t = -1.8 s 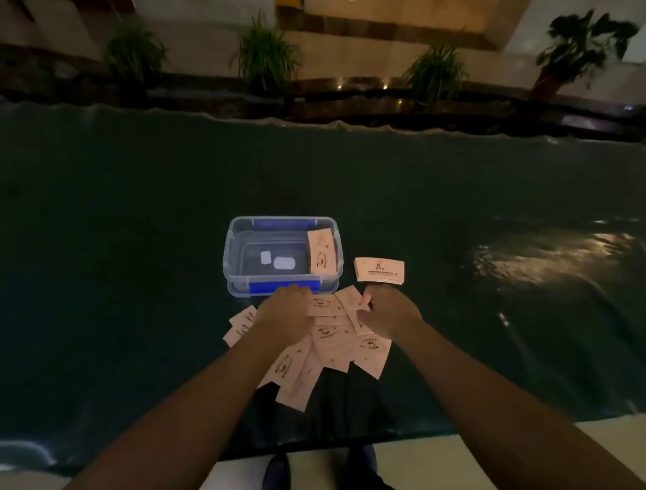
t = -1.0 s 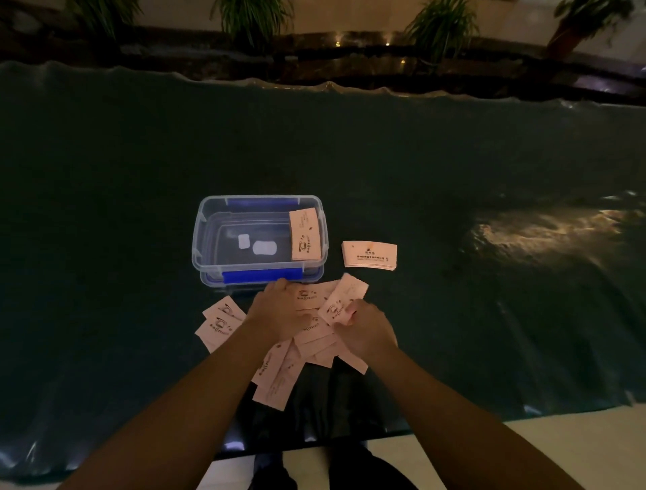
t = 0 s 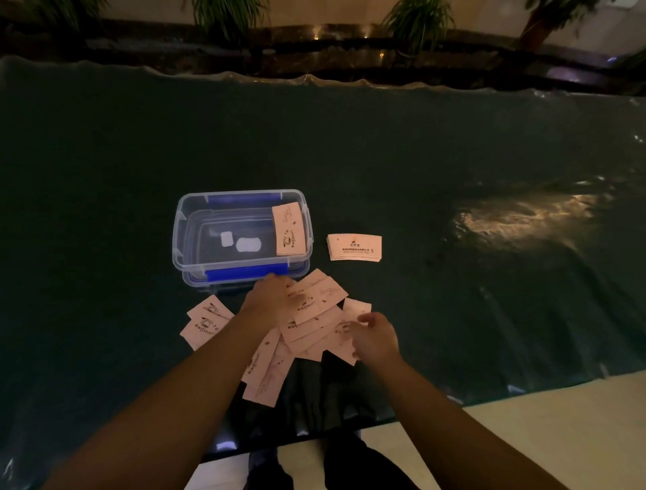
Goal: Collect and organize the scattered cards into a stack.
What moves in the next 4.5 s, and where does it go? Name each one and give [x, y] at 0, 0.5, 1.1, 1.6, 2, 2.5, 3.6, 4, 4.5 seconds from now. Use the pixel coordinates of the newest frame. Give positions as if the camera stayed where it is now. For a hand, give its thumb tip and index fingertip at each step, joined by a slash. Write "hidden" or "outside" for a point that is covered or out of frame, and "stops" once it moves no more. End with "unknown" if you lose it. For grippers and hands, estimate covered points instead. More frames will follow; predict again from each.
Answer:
bunch of pink printed cards: [315, 303] [321, 310] [319, 313] [312, 328] [328, 321] [349, 322] [321, 321] [359, 321] [372, 329]
left hand: [303, 296]/[294, 296] [308, 311]/[296, 295] [309, 316]/[293, 297] [295, 317]/[292, 303] [316, 319]/[298, 300] [328, 343]/[324, 333] [328, 351]/[325, 336] [324, 349]/[318, 325] [311, 310]/[284, 293]
right hand: [353, 325]/[358, 314] [346, 337]/[352, 329] [380, 299]/[375, 293] [316, 313]/[306, 302] [343, 328]/[349, 336] [351, 333]/[350, 327] [322, 327]/[331, 310] [363, 325]/[365, 314] [375, 332]/[373, 328]

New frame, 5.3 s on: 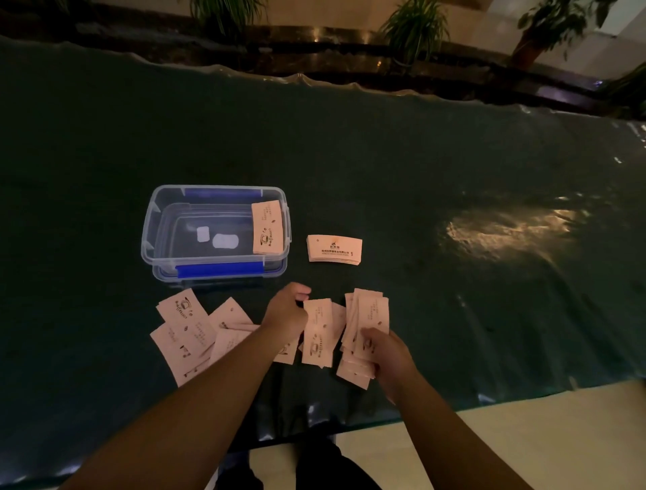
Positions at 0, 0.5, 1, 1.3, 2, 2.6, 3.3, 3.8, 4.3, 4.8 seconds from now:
bunch of pink printed cards: [364, 333] [334, 327] [332, 325] [330, 330] [284, 349] [285, 356] [294, 334] [269, 319] [271, 327] [290, 339]
left hand: [304, 313]/[308, 291] [321, 327]/[316, 313] [322, 336]/[319, 316] [260, 337]/[260, 317] [238, 378]/[224, 358] [277, 353]/[271, 340] [276, 335]/[286, 331] [236, 338]/[242, 328] [265, 343]/[261, 336] [254, 393]/[233, 354]
right hand: [362, 337]/[362, 330] [335, 337]/[331, 333] [332, 344]/[334, 332] [329, 332]/[332, 320] [282, 347]/[286, 332] [288, 355]/[292, 334] [297, 339]/[291, 325] [268, 321]/[269, 303] [274, 327]/[278, 310] [291, 336]/[294, 320]

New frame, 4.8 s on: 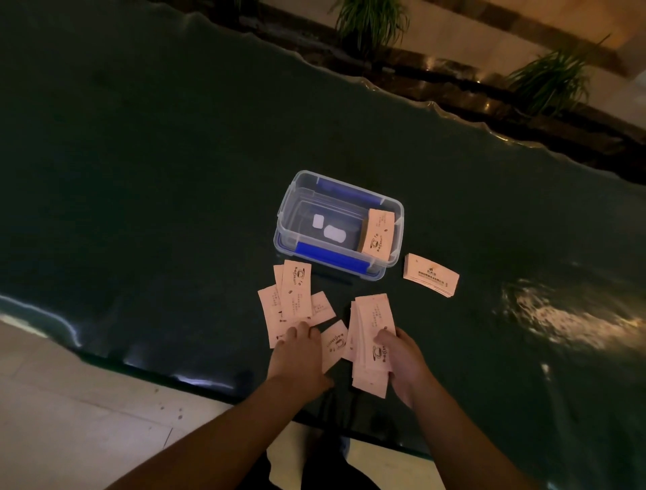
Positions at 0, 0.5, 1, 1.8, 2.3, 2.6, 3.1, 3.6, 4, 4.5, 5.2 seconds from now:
bunch of pink printed cards: [370, 341] [373, 352] [348, 356] [348, 342] [333, 333] [330, 329] [336, 333] [335, 334] [330, 331] [332, 332] [325, 324]
left hand: [329, 377]/[317, 335] [324, 346]/[330, 325] [324, 345]/[329, 338] [286, 313]/[273, 271] [287, 321]/[288, 296] [298, 315]/[291, 298] [308, 345]/[309, 332] [280, 327]/[241, 305] [279, 348]/[273, 306] [256, 306]/[242, 265] [265, 315]/[266, 272]
right hand: [374, 339]/[377, 326] [375, 354]/[375, 340] [345, 352]/[351, 340] [350, 337]/[353, 325] [335, 332]/[335, 320] [332, 333]/[333, 319] [336, 336]/[338, 320] [337, 330]/[339, 313] [334, 330]/[330, 316] [335, 329]/[334, 314] [329, 321]/[327, 307]

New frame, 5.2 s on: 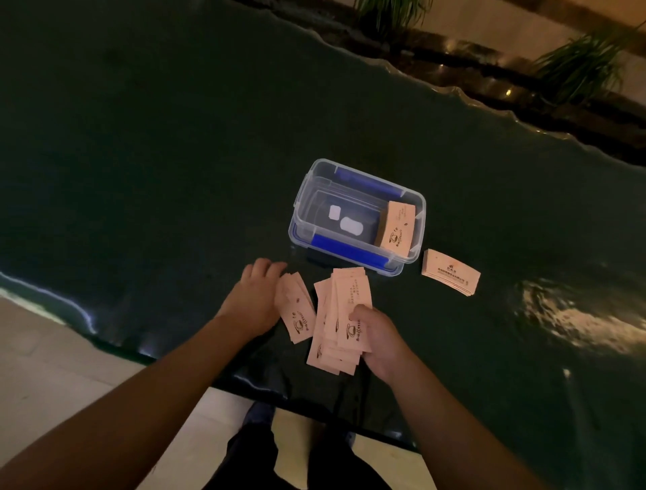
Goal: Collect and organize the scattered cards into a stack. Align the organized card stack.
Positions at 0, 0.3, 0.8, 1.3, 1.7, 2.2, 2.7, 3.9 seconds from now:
bunch of pink printed cards: [341, 319] [320, 306] [312, 318] [324, 286] [409, 270] [492, 294] [464, 268] [471, 299]
left hand: [279, 308]/[282, 264] [295, 310]/[273, 290] [309, 294]/[303, 297] [326, 268]/[331, 268] [409, 263]/[400, 250] [505, 303]/[479, 286] [481, 263]/[437, 270] [476, 294]/[445, 277]
right hand: [345, 317]/[343, 302] [324, 305]/[323, 291] [313, 312]/[310, 298] [331, 284]/[334, 263] [471, 285]/[431, 274] [519, 303]/[530, 281] [483, 263]/[496, 257] [493, 312]/[491, 296]

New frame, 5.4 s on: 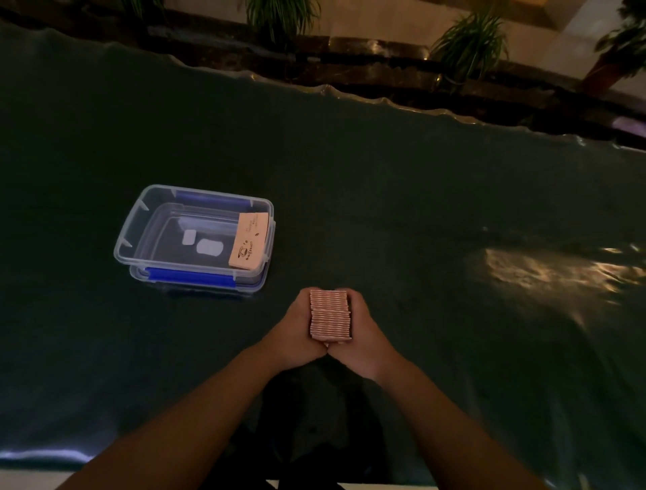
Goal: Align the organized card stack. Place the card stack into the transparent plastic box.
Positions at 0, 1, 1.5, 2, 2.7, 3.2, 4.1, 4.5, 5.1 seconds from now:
bunch of pink printed cards: [330, 314] [326, 313] [330, 307] [338, 317] [340, 311] [339, 306] [335, 309] [335, 311] [291, 287]
left hand: [338, 346]/[331, 291] [333, 348]/[329, 295] [332, 343]/[335, 302] [326, 349]/[319, 296] [326, 330]/[316, 279] [322, 331]/[313, 278] [319, 333]/[314, 280] [314, 338]/[315, 289] [298, 320]/[289, 279]
right hand: [322, 346]/[336, 291] [316, 351]/[329, 297] [330, 353]/[350, 305] [343, 352]/[372, 294] [342, 338]/[379, 286] [343, 342]/[381, 282] [343, 339]/[361, 281] [341, 344]/[356, 295] [287, 339]/[303, 297]

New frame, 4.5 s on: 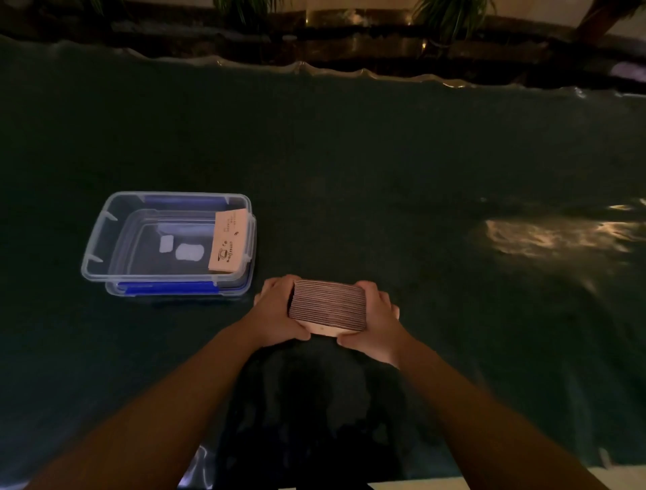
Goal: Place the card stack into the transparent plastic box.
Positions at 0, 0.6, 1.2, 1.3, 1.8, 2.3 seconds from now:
bunch of pink printed cards: [328, 306] [274, 289] [141, 215] [144, 216] [170, 239] [180, 241]
left hand: [309, 338]/[306, 285] [283, 325]/[272, 279] [141, 233]/[146, 213] [138, 226]/[146, 212] [166, 228]/[176, 231] [168, 235]/[177, 235]
right hand: [338, 341]/[349, 287] [272, 346]/[290, 297] [133, 226]/[159, 201] [139, 223]/[159, 205] [166, 232]/[190, 232] [177, 234]/[193, 232]

